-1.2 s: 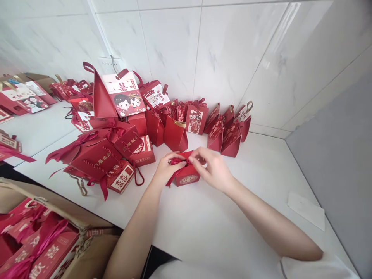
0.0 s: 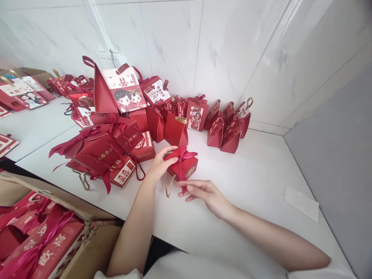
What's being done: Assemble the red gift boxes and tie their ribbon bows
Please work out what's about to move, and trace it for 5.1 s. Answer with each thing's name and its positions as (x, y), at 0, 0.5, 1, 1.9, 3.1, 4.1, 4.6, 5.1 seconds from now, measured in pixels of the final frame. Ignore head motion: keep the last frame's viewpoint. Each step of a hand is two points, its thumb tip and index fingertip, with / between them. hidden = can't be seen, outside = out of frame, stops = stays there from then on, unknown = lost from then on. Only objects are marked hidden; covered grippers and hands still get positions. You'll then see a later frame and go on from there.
left hand: (179, 157)/(178, 148) (183, 158)/(179, 151) (184, 159)/(180, 151) (166, 157)/(164, 152) (178, 165)/(176, 155) (181, 176)/(170, 155) (174, 178)/(169, 157) (179, 177)/(171, 157)
right hand: (185, 189)/(176, 182) (192, 181)/(185, 184) (203, 150)/(201, 160) (206, 160)/(202, 163) (187, 170)/(186, 152) (182, 184)/(196, 154) (183, 186)/(197, 158) (183, 184)/(198, 156)

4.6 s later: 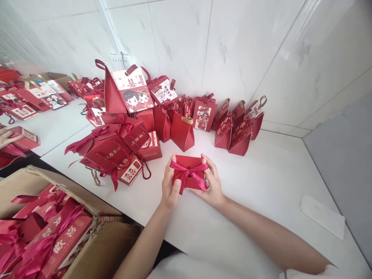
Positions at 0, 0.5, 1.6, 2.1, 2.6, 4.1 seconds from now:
left hand: (178, 179)/(174, 157) (183, 179)/(175, 158) (181, 160)/(173, 154) (189, 163)/(181, 156) (190, 163)/(181, 156) (180, 169)/(177, 160)
right hand: (187, 187)/(203, 160) (188, 186)/(204, 158) (190, 179)/(192, 155) (200, 160)/(191, 155) (197, 167)/(193, 152) (193, 173)/(196, 150)

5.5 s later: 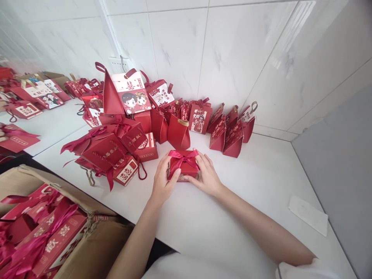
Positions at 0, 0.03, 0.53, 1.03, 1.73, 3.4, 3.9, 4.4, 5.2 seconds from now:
red gift box with pink bow and gold rope handles: (183, 166) (183, 166) (181, 167) (185, 169) (187, 169) (175, 165) (176, 165) (176, 164) (185, 176)
left hand: (178, 169)/(174, 154) (178, 169)/(173, 154) (165, 169)/(166, 165) (180, 176)/(173, 155) (179, 178)/(170, 154) (176, 177)/(161, 155) unknown
right hand: (185, 177)/(192, 150) (185, 177)/(192, 151) (196, 171)/(198, 159) (195, 172)/(196, 152) (195, 174)/(198, 152) (199, 165)/(198, 151) unknown

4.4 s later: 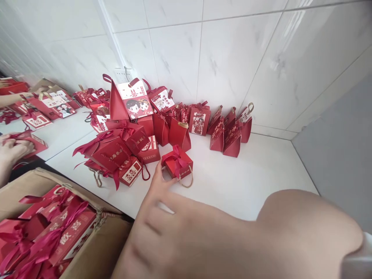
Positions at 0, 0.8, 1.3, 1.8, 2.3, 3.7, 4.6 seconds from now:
red gift box with pink bow and gold rope handles: (177, 164) (186, 175) (185, 178) (188, 175) (187, 180) stops
left hand: (179, 177)/(166, 157) (165, 186)/(161, 182) (166, 181)/(159, 167) (168, 183)/(171, 176) (162, 164)/(166, 163) (141, 171)/(142, 178) (179, 181)/(173, 162)
right hand: outside (194, 215)/(190, 213) (210, 160)/(207, 155) (212, 184)/(213, 193) (207, 179)/(207, 173) (223, 158)/(221, 161) (194, 188)/(194, 166)

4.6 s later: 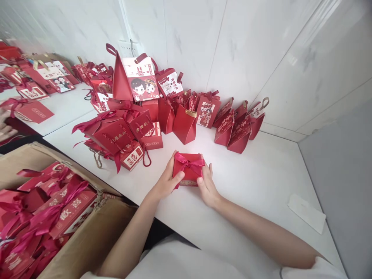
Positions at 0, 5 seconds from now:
right hand: (197, 179)/(199, 157) (196, 175)/(196, 168)

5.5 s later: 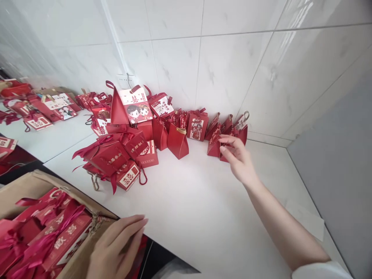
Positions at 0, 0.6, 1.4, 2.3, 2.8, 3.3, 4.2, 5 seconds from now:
red gift box with dark red bow and red cord handles: (136, 144) (136, 144) (155, 145) (186, 186) (185, 188) (186, 188) (189, 191) (188, 190)
left hand: (139, 245)/(150, 228) (167, 176)/(171, 175) (163, 175)/(164, 174) (177, 186)/(172, 195) (178, 195)/(174, 209) (173, 182)/(172, 178) (184, 188)/(186, 188) (176, 188)/(176, 187)
right hand: (222, 148)/(220, 142) (150, 143)/(152, 131) (162, 158)/(161, 123) (191, 183)/(191, 181) (195, 175)/(198, 178) (194, 181)/(195, 182) (189, 172)/(186, 180) (194, 179)/(201, 186)

